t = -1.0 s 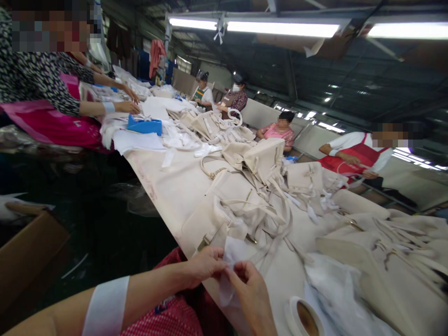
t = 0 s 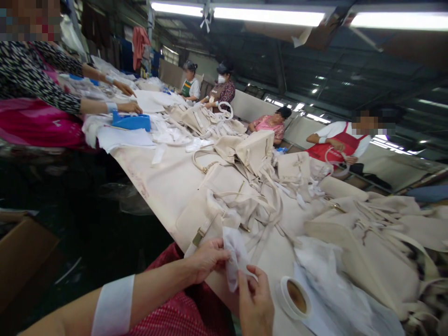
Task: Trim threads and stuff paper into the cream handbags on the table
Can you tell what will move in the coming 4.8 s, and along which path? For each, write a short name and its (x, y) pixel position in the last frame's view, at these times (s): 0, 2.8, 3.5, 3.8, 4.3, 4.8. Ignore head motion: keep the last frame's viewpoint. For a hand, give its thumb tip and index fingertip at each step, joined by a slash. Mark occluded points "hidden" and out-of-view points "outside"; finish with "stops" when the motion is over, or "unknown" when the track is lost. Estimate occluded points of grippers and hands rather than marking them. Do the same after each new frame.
white tissue paper strip: (236, 257) (211, 247) (216, 225) (213, 233) (204, 254) (210, 257)
left hand: (234, 259)/(237, 253) (216, 240)/(214, 243) (209, 237)/(211, 237) (214, 235)/(214, 233) (215, 235)/(216, 235) (223, 232)/(219, 235)

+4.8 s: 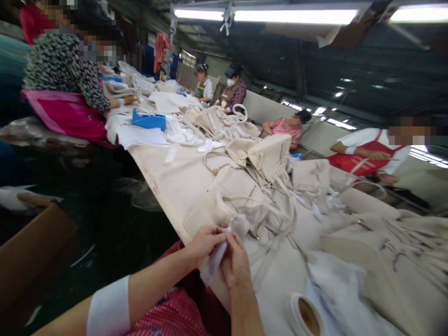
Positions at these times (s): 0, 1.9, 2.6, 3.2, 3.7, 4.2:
white tissue paper strip: (215, 259) (218, 234) (219, 239) (202, 254) (200, 257) (199, 245)
left hand: (229, 234)/(225, 237) (221, 235)/(219, 240) (218, 242)/(218, 244) (216, 232)/(211, 234) (215, 234)/(207, 231) (213, 236)/(214, 233)
right hand: (224, 230)/(221, 232) (245, 260)/(250, 277) (221, 236)/(227, 248) (211, 233)/(214, 236) (215, 227)/(213, 223) (213, 232)/(213, 220)

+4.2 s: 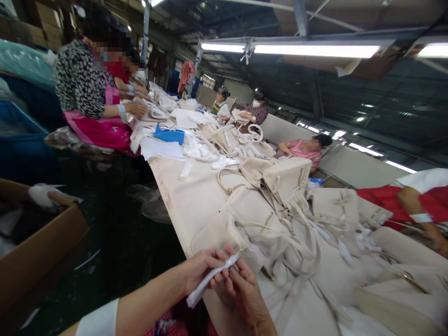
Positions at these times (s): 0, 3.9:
cream handbag with gold clasp: (402, 303) outside
left hand: (229, 270)/(230, 266) (249, 212)/(245, 207)
right hand: (229, 265)/(228, 248) outside/(427, 331)

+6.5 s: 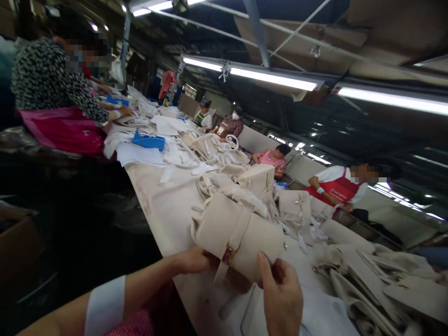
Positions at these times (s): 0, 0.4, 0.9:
cream handbag with gold clasp: (238, 238) (238, 234) (249, 231)
right hand: (261, 252)/(265, 259) (260, 245)/(262, 247) (262, 276)/(258, 260)

